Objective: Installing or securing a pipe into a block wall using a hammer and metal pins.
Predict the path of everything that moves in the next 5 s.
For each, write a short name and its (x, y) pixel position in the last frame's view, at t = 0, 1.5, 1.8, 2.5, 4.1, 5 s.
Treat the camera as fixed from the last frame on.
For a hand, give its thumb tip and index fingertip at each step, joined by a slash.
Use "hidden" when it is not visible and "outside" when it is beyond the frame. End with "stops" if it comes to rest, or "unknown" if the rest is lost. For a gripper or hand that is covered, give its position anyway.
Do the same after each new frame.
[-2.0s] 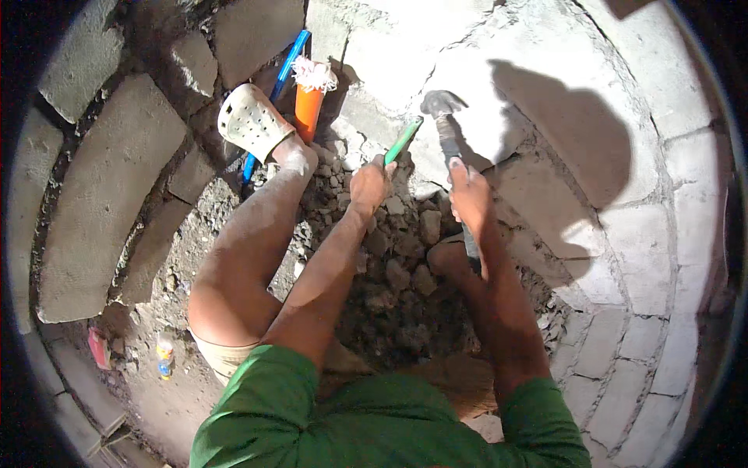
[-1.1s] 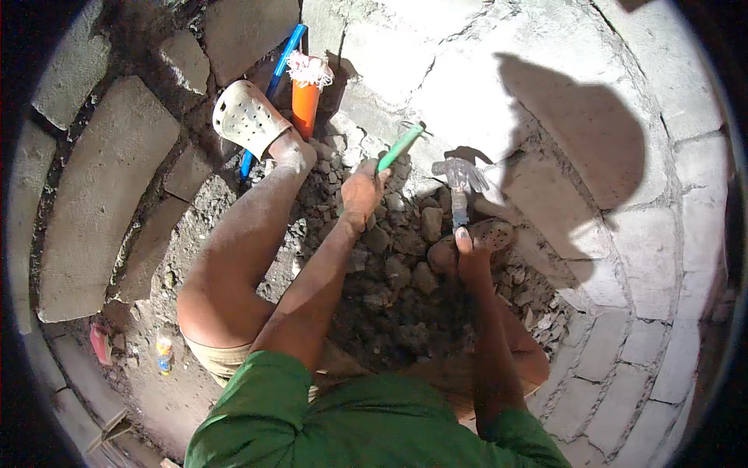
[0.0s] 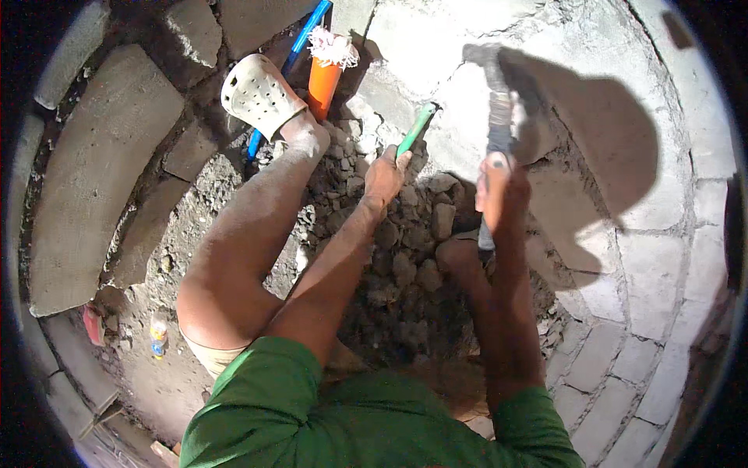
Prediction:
claw hammer: (499, 138) (489, 214) (513, 197) (569, 181) (498, 205) (484, 197)
green-handled pin chisel: (408, 143) (423, 141) (416, 140) (445, 137) (424, 164) (449, 171)
left hand: (411, 153)/(400, 159) (424, 152)/(410, 159) (418, 149)/(406, 154) (450, 142)/(451, 160) (425, 177)/(415, 184) (454, 184)/(440, 174)
right hand: (483, 168)/(481, 172) (465, 252)/(475, 243) (492, 223)/(483, 216) (554, 194)/(525, 190) (496, 228)/(488, 236) (491, 215)/(503, 217)

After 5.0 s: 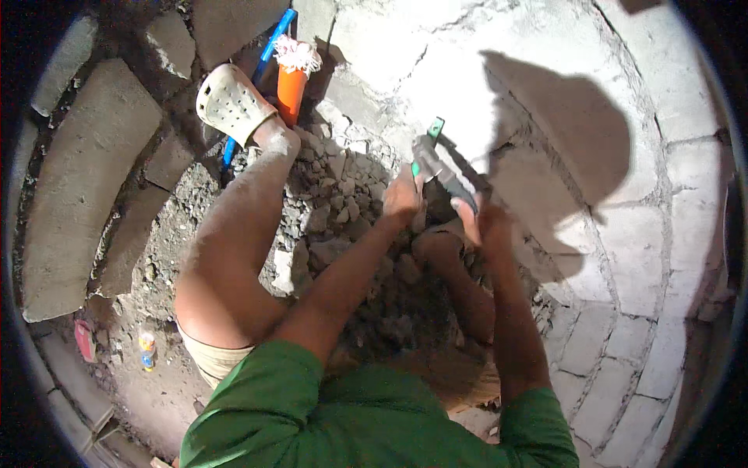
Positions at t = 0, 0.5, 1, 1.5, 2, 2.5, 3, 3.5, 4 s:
claw hammer: (453, 185) (461, 230) (469, 212) (452, 150) (472, 174) (451, 153) (458, 174) (413, 141) (440, 168)
green-handled pin chisel: (418, 164) (383, 149) (387, 141) (389, 141) (392, 141) (389, 165) (384, 140) (383, 141) (390, 166)
left hand: (424, 176)/(410, 168) (380, 163)/(373, 163) (387, 148)/(376, 153) (395, 147)/(386, 159) (396, 145)/(387, 155) (396, 169)/(388, 181) (387, 148)/(377, 154) (384, 150)/(375, 157) (396, 166)/(387, 175)
right hand: (462, 202)/(474, 203) (450, 260)/(457, 251) (450, 255)/(461, 251) (440, 173)/(447, 174) (462, 207)/(457, 216) (428, 184)/(439, 181) (446, 208)/(448, 210) (418, 168)/(417, 176) (428, 200)/(433, 192)

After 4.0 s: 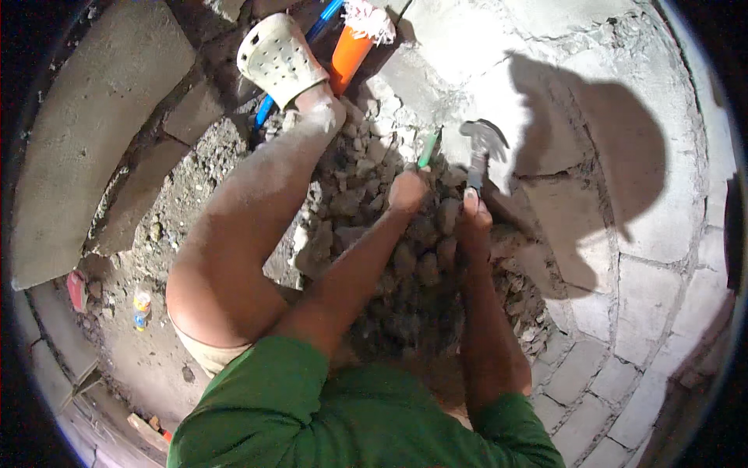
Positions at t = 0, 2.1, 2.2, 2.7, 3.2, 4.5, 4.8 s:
claw hammer: (477, 172) (480, 174) (488, 173) (515, 184) (532, 189) (456, 249) (440, 256)
green-handled pin chisel: (424, 159) (400, 127) (423, 128) (432, 150) (423, 131) (397, 173) (379, 152)
left hand: (431, 161)/(418, 167) (410, 136)/(396, 139) (421, 136)/(406, 139) (437, 160)/(424, 168) (423, 142)/(409, 147) (402, 163)/(401, 182) (385, 143)/(385, 166)
right hand: (458, 202)/(466, 195) (454, 194)/(457, 190) (443, 188)/(454, 181) (484, 212)/(488, 206) (483, 212)/(481, 211) (443, 275)/(445, 268) (435, 277)/(432, 274)

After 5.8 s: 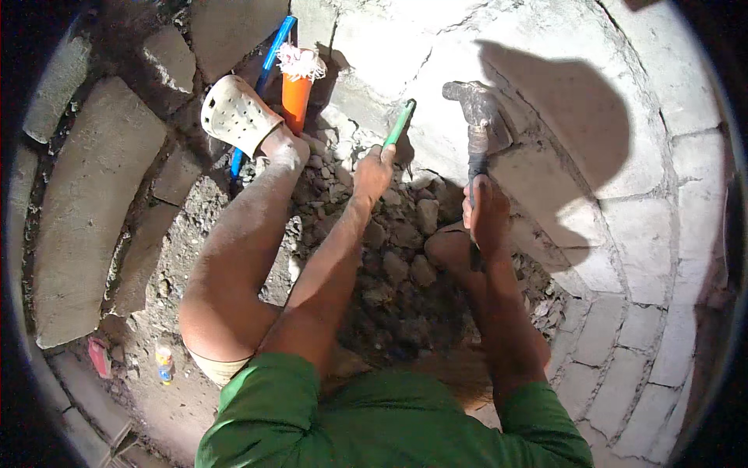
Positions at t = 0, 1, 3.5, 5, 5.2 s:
claw hammer: (478, 158) (436, 111) (399, 285) (388, 273) (399, 280)
green-handled pin chisel: (393, 137) (394, 142) (372, 243) (338, 211) (356, 228)
left hand: (391, 147)/(384, 157) (395, 151)/(391, 162) (350, 284)/(359, 243) (348, 240)/(340, 237) (353, 241)/(343, 233)
right hand: (463, 194)/(466, 185) (436, 129)/(446, 129) (400, 285)/(393, 292) (402, 292)/(398, 292) (400, 283)/(393, 295)

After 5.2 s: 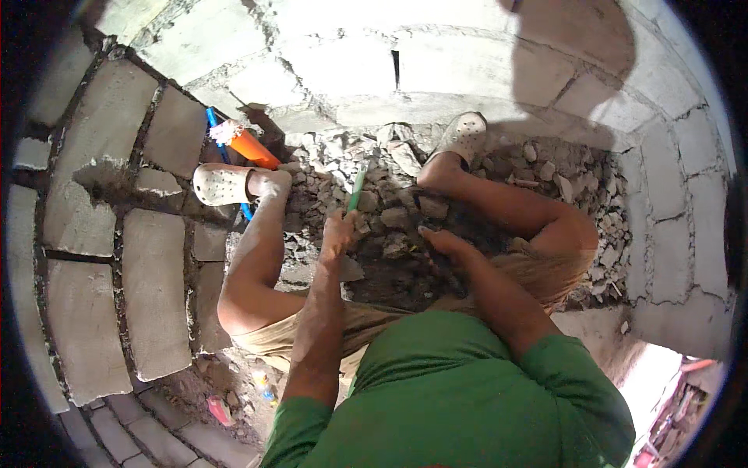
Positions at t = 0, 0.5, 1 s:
claw hammer: (418, 225) (415, 201) (393, 145)
green-handled pin chisel: (353, 202) (317, 150) (324, 129)
left hand: (356, 214)/(347, 212) (328, 158)/(334, 170) (329, 138)/(335, 147)
right hand: (419, 226)/(424, 241) (421, 225)/(433, 231) (400, 170)/(414, 153)

